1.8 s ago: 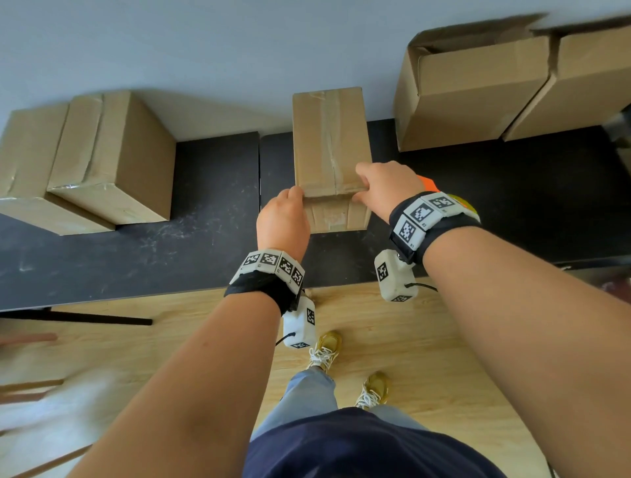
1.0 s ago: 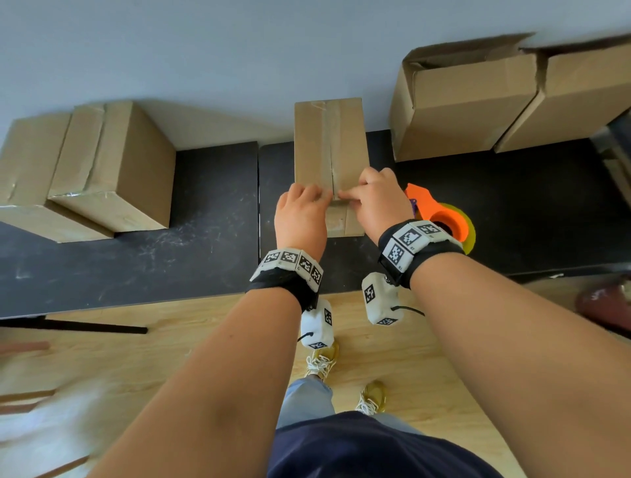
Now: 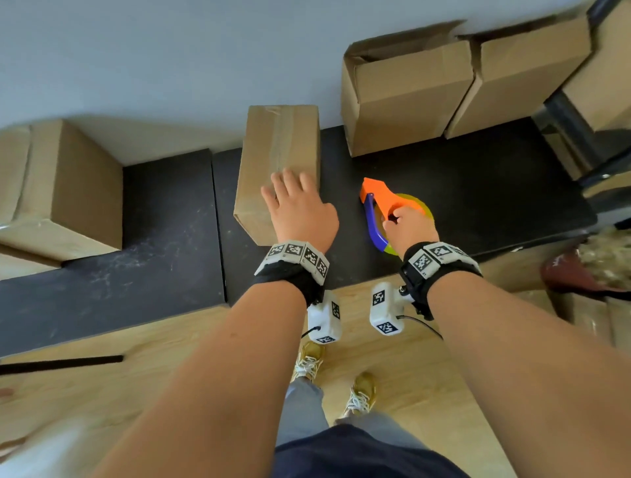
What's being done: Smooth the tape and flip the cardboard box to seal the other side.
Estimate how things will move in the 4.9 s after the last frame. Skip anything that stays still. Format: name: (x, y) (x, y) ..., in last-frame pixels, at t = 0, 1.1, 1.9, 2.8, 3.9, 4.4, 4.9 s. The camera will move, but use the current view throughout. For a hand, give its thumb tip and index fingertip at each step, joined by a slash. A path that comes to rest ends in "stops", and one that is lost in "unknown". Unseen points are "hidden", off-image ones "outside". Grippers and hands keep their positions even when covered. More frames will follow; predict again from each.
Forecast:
small cardboard box: (279, 169) (279, 178) (270, 170) (270, 170) (270, 170) (270, 170) (256, 167)
orange and purple tape dispenser: (392, 214) (387, 219) (423, 232) (493, 355) (317, 121) (309, 123) (310, 125)
left hand: (318, 207)/(305, 186) (286, 222)/(293, 185) (314, 133)/(338, 167) (318, 179)/(325, 189) (282, 100)/(278, 112) (279, 123)/(282, 122) (302, 124)/(300, 133)
right hand: (390, 220)/(392, 220) (380, 190)/(386, 213) (385, 171)/(390, 202) (388, 201)/(401, 226) (346, 133)/(371, 159) (351, 139)/(372, 162) (348, 139)/(367, 159)

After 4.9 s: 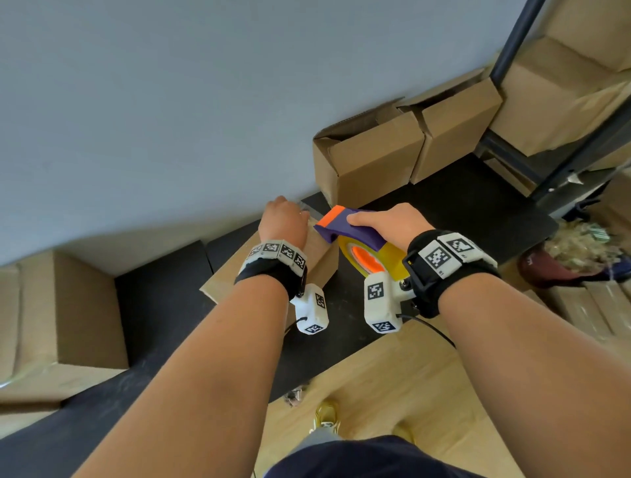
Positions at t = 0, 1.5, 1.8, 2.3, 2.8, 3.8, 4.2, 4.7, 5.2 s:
small cardboard box: (276, 261) (292, 268) (293, 269) (294, 268) (294, 261) (310, 266) (324, 275) (307, 268) (305, 265)
orange and purple tape dispenser: (360, 241) (368, 266) (375, 285) (383, 257) (388, 261) (380, 273) (396, 256) stops
left hand: (296, 206)/(294, 213) (332, 230)/(307, 207) (332, 231)/(304, 209) (342, 237)/(306, 209) (341, 236)/(307, 213) (338, 282)/(338, 266) (299, 318)/(318, 277) (258, 294)/(272, 280) (266, 291)/(274, 281)
right hand: (348, 215)/(369, 228) (370, 241)/(385, 252) (377, 258)/(392, 267) (385, 255)/(397, 258) (375, 283)/(391, 278) (390, 246)/(380, 240) (372, 256)/(351, 232) (354, 258)/(328, 254) (347, 260)/(330, 259)

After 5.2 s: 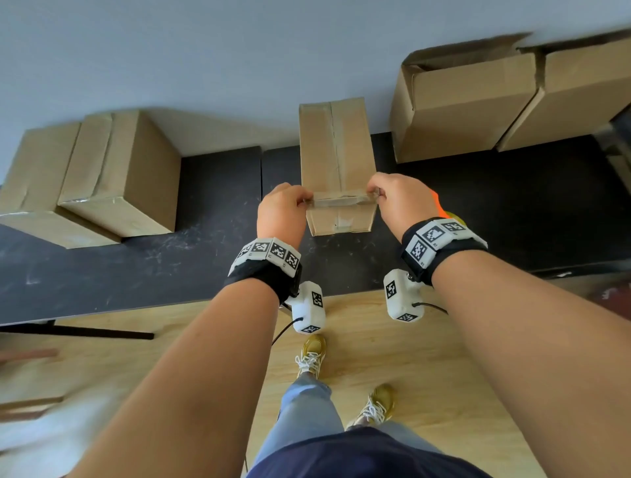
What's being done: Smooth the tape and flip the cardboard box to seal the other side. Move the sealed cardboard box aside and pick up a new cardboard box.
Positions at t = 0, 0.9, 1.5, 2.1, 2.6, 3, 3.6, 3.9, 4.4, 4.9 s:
small cardboard box: (338, 166) (338, 166) (340, 163) (338, 161) (337, 160) (338, 165) (262, 143) (201, 170) (180, 162) (179, 162)
left hand: (299, 198)/(310, 192) (315, 194)/(311, 201) (328, 200)/(314, 200) (333, 208)/(339, 208) (333, 214)/(344, 199) (306, 196)/(305, 194) (217, 184)/(218, 193) (138, 197)/(142, 220) (131, 188)/(142, 188) (231, 161)/(246, 152)
right hand: (386, 193)/(370, 188) (365, 191)/(370, 201) (369, 198)/(372, 198) (376, 195)/(371, 198) (377, 196)/(371, 198) (376, 180)/(381, 176) (285, 162)/(291, 149) (213, 182)/(212, 177) (191, 183)/(194, 161) (316, 180)/(321, 167)

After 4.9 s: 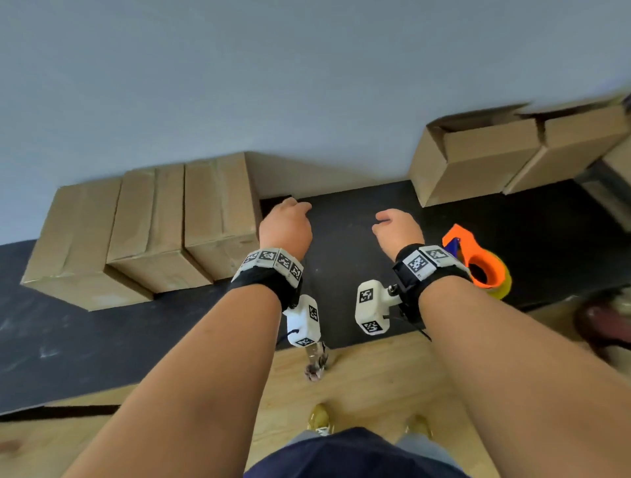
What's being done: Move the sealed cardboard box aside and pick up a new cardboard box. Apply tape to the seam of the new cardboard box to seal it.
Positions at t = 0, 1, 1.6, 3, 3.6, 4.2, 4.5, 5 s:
orange and purple tape dispenser: (477, 262) (466, 259) (487, 224) (495, 204) (506, 197) (484, 191) (458, 185) (455, 198)
small cardboard box: (473, 158) (473, 158) (461, 162) (421, 192) (431, 210) (433, 221) (432, 228) (439, 228)
left hand: (300, 213)/(310, 203) (410, 241)/(409, 231) (459, 147)/(454, 116) (451, 198)/(444, 185) (464, 225)/(461, 216) (441, 201)/(430, 181) (425, 196)/(423, 183) (414, 161)/(425, 182)
right hand: (380, 226)/(379, 214) (457, 272)/(472, 280) (508, 190)/(510, 217) (530, 174)/(528, 199) (557, 162)/(566, 191) (524, 155)/(521, 175) (494, 146)/(485, 162) (484, 156)/(484, 170)

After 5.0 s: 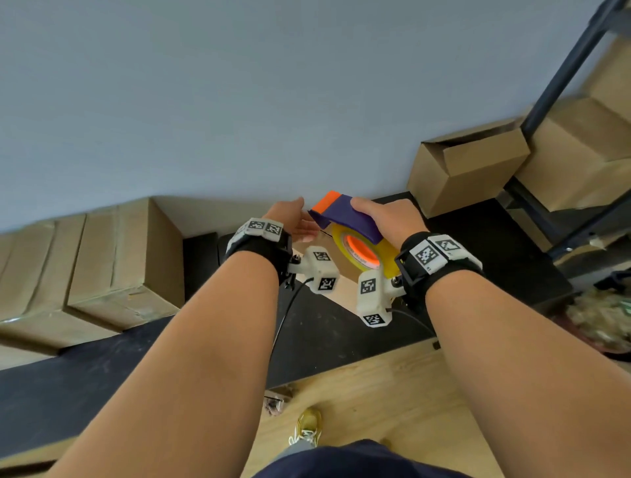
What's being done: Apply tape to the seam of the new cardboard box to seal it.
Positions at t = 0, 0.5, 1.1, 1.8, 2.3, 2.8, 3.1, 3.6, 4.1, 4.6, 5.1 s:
left hand: (304, 201)/(314, 222) (307, 223)/(311, 227) (286, 206)/(286, 219) (303, 202)/(306, 210) (309, 202)/(309, 213) (301, 200)/(305, 210) (292, 203)/(300, 215) (300, 217)/(298, 230) (299, 233)/(298, 236) (296, 224)/(310, 215) (295, 242)/(309, 213)
right hand: (352, 199)/(361, 210) (352, 202)/(360, 214) (346, 202)/(362, 212) (346, 201)/(360, 207) (346, 201)/(357, 208) (343, 200)/(358, 206) (343, 199)/(359, 204) (344, 196)/(359, 199) (341, 195)/(355, 197) (336, 196)/(350, 198) (337, 202)/(356, 202)

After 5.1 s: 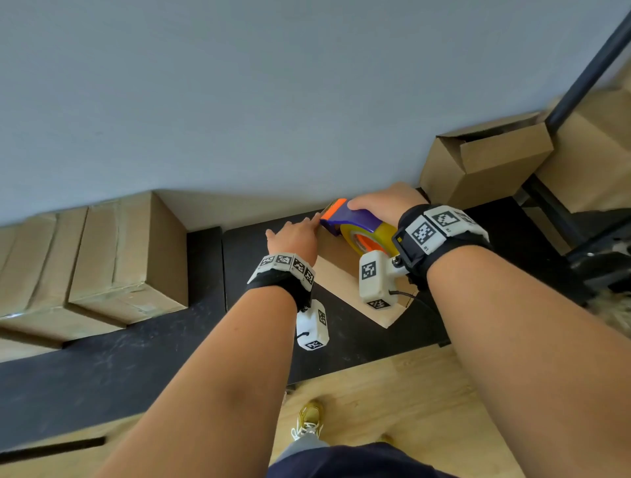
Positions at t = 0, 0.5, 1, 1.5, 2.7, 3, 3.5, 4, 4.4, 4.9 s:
orange and purple tape dispenser: (361, 229) (406, 249) (435, 270) (439, 267) (460, 289) (464, 289) (479, 295) (468, 304) (462, 306) (478, 318)
small cardboard box: (347, 266) (368, 265) (374, 268) (374, 266) (379, 264) stops
left hand: (300, 242)/(316, 211) (303, 239)/(318, 212) (317, 239)/(318, 207) (344, 231)/(334, 215) (413, 288)/(399, 245) (410, 283)/(400, 243) (408, 280)/(399, 243) (408, 281)/(398, 243) (419, 254)/(410, 232) (417, 254)/(410, 232)
right hand: (346, 202)/(366, 202) (393, 224)/(415, 227) (424, 242)/(448, 251) (432, 242)/(452, 247) (459, 266)/(473, 271) (460, 266)/(473, 272) (475, 276)/(489, 273) (459, 286)/(480, 296) (456, 293)/(471, 313) (474, 306)/(482, 319)

